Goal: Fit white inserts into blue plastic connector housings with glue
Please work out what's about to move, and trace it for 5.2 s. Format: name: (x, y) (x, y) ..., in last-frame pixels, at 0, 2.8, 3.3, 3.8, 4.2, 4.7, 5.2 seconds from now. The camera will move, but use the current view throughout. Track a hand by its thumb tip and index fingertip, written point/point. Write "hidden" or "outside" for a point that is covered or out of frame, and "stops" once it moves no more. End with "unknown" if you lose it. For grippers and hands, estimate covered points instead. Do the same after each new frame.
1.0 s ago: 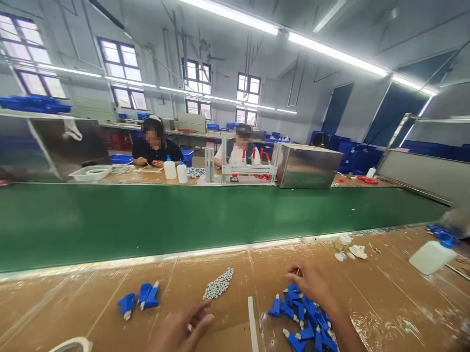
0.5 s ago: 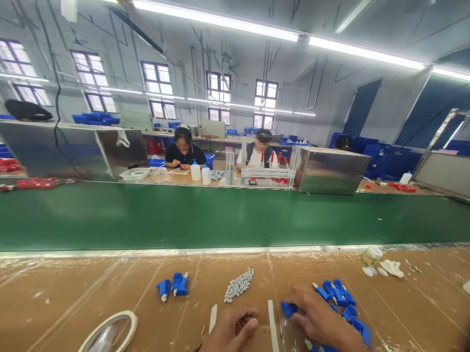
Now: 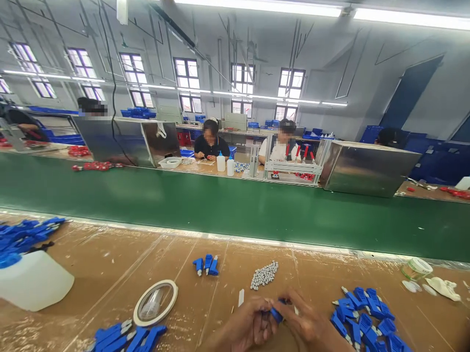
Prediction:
blue connector housing with white tip: (276, 314) hidden outside (262, 308) (263, 313) stops

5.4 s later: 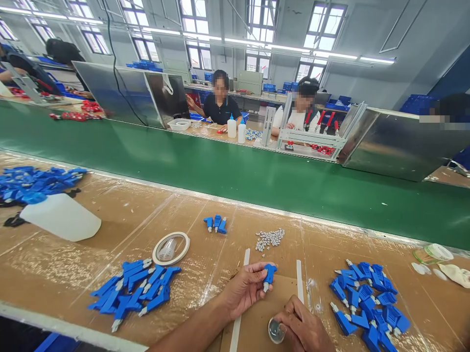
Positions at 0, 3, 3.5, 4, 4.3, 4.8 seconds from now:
blue connector housing with white tip: (269, 276) (274, 286) (273, 284) (272, 280) stops
left hand: (270, 272)/(273, 266) (273, 280)/(280, 280) (273, 279)/(280, 277) (270, 274)/(278, 276) (269, 278)/(275, 279) (269, 273)/(274, 275)

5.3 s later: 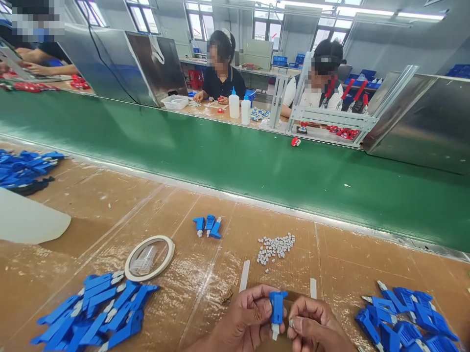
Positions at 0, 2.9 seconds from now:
blue connector housing with white tip: (277, 310) (274, 323)
small white insert: (292, 323) (282, 334)
left hand: (274, 306)/(280, 297) (280, 309)/(282, 321)
right hand: (290, 317)/(290, 325) (285, 328)/(282, 344)

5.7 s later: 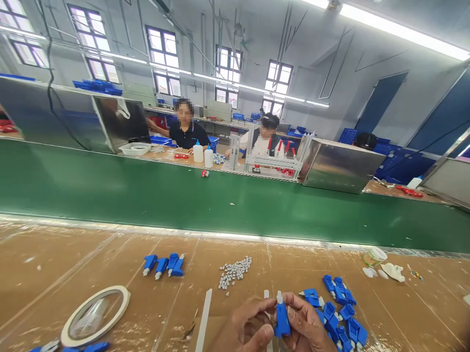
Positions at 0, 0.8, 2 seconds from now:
blue connector housing with white tip: (282, 318) (235, 301) (240, 318)
left hand: (269, 333)/(278, 306) (239, 294)/(241, 293) (245, 303)/(246, 318)
right hand: (288, 309)/(277, 303) outside (266, 310)/(259, 324)

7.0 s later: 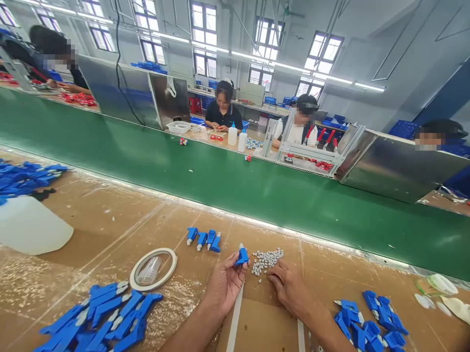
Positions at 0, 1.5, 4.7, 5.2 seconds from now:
blue connector housing with white tip: (242, 257) (275, 308) (270, 316) (271, 318)
left hand: (240, 257)/(241, 252) (275, 297)/(277, 303) (276, 302)/(267, 314) (278, 302)/(268, 315)
right hand: (273, 274)/(267, 282) (290, 302)/(282, 309) unknown

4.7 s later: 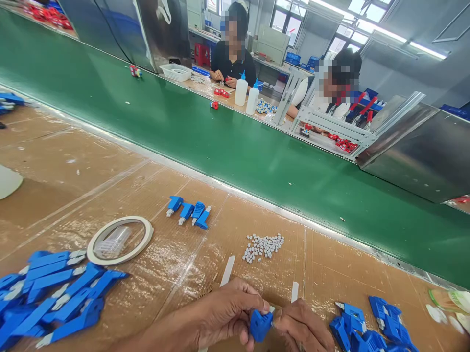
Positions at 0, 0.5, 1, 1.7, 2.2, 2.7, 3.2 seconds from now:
left hand: (270, 307)/(257, 319) (272, 308)/(258, 320) (275, 306)/(262, 321) (274, 318)/(272, 330) (274, 316)/(269, 331) (277, 312)/(278, 328) (267, 314)/(277, 312)

